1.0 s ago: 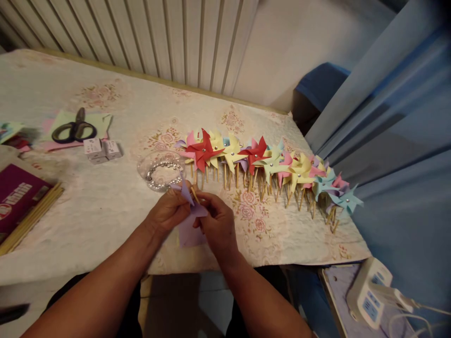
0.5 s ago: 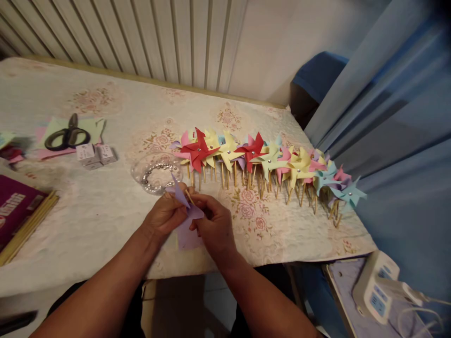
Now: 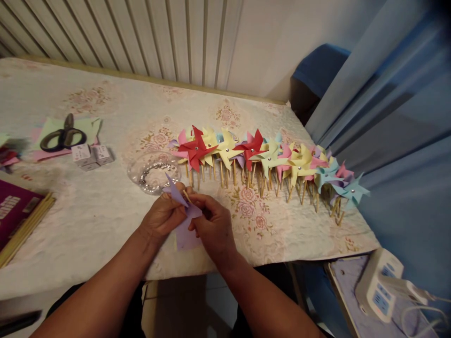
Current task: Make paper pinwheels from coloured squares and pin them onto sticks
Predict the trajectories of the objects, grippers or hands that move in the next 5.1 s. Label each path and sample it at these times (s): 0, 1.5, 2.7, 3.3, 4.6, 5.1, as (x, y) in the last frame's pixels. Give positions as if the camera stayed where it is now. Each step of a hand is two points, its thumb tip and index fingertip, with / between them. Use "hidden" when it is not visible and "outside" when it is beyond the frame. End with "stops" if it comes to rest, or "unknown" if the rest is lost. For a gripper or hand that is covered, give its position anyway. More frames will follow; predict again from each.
purple paper pinwheel on a wooden stick: (185, 203) (184, 202) (191, 195) (181, 186) (178, 190) (181, 184)
left hand: (189, 200)/(181, 199) (189, 197)/(180, 196) (188, 194)/(191, 197) (179, 185)/(180, 188) (172, 186)/(173, 188) (177, 184)/(179, 180)
right hand: (193, 215)/(185, 197) (196, 215)/(185, 198) (197, 215)/(191, 203) (194, 206)/(196, 210) stops

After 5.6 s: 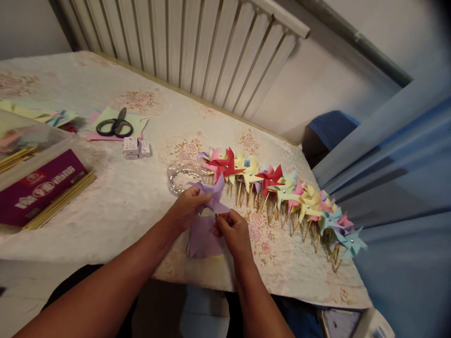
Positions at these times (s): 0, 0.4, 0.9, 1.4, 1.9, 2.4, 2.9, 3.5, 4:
purple paper pinwheel on a wooden stick: (214, 195) (213, 196) (214, 196) (214, 198) (212, 196) (212, 196) (213, 196) (212, 195) (234, 184)
right hand: (216, 216)/(216, 221) (215, 218)/(215, 220) (226, 214)/(224, 210) (221, 218)/(220, 215) (217, 223)/(219, 215) (214, 227)/(217, 228) (227, 219)/(225, 217) (215, 231)/(215, 229) (227, 216)/(228, 215)

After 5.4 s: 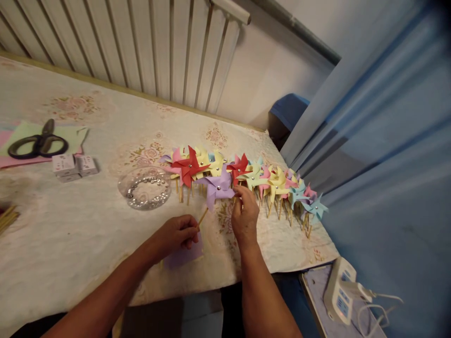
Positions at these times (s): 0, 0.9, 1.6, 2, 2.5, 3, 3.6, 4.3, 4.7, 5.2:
purple paper pinwheel on a wooden stick: (218, 188) (212, 182) (215, 184) (216, 185) (214, 184) (212, 184) (211, 184) (206, 179) (205, 178) (211, 174)
left hand: (200, 231)/(195, 234) (199, 225)/(193, 229) (199, 228)/(194, 231) (200, 229)/(194, 232) (200, 228)/(193, 231) (200, 226)/(193, 229) (200, 227)/(195, 230) (198, 224)/(194, 228) (201, 225)/(194, 233) (186, 213)/(182, 220)
right hand: (241, 199)/(233, 188) (220, 206)/(211, 199) (243, 199)/(237, 188) (236, 200)/(230, 189) (231, 203)/(222, 196) (219, 206)/(211, 199) (212, 210)/(204, 202) (196, 216)/(195, 221) (197, 215)/(198, 220) (204, 209)/(203, 214)

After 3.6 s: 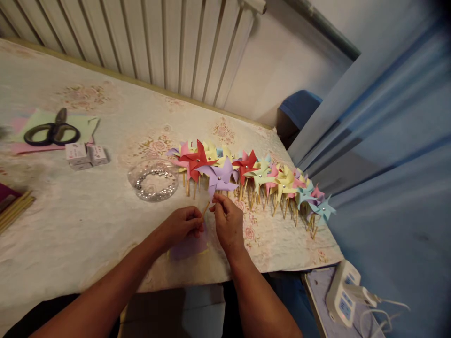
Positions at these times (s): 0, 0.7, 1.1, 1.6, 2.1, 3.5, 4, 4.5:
purple paper pinwheel on a wooden stick: (218, 178) (214, 173) (213, 173) (219, 169) (227, 189) (228, 202) stops
left hand: (206, 221)/(201, 224) (205, 218)/(200, 221) (207, 219)/(200, 226) (193, 207)/(188, 213) (153, 224)/(152, 226) (150, 240)/(146, 233) (145, 230)/(143, 230) (145, 230)/(143, 230)
right hand: (219, 205)/(211, 196) (203, 210)/(202, 214) (204, 209)/(204, 214) (211, 203)/(210, 209) (226, 222)/(224, 225) (233, 237)/(229, 238) stops

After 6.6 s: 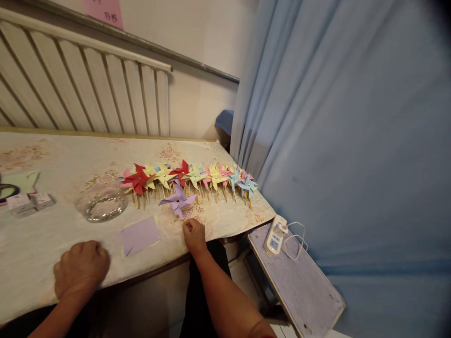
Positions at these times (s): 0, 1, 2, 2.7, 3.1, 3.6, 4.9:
purple paper pinwheel on a wooden stick: (178, 201) (231, 186) (233, 179) stops
right hand: (187, 227)/(182, 227) (231, 207)/(227, 207) (232, 200)/(230, 199) (231, 200)/(229, 198) (235, 200)/(233, 199) (230, 212)/(227, 211) (224, 216)/(223, 215)

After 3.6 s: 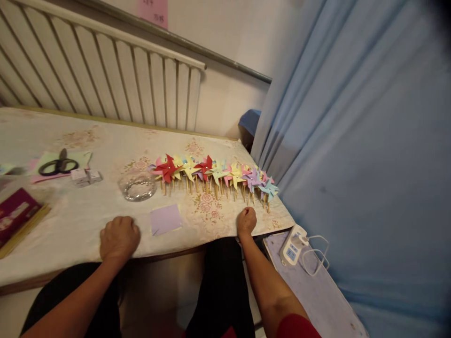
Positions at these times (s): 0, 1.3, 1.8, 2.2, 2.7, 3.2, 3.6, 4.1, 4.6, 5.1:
left hand: (133, 223)/(131, 225) (132, 227)/(132, 227) (133, 226)/(133, 226) (172, 218)/(175, 208) (177, 223)/(178, 209) (173, 226)/(173, 212) (166, 229)/(167, 215) stops
right hand: (247, 211)/(244, 209) (241, 215)/(239, 213) (241, 215)/(239, 213) (241, 214)/(240, 213) (241, 215)/(240, 214) (241, 215)/(240, 213) (241, 215)/(239, 214) (212, 214)/(206, 209) (168, 224)/(164, 213) (169, 224)/(170, 211)

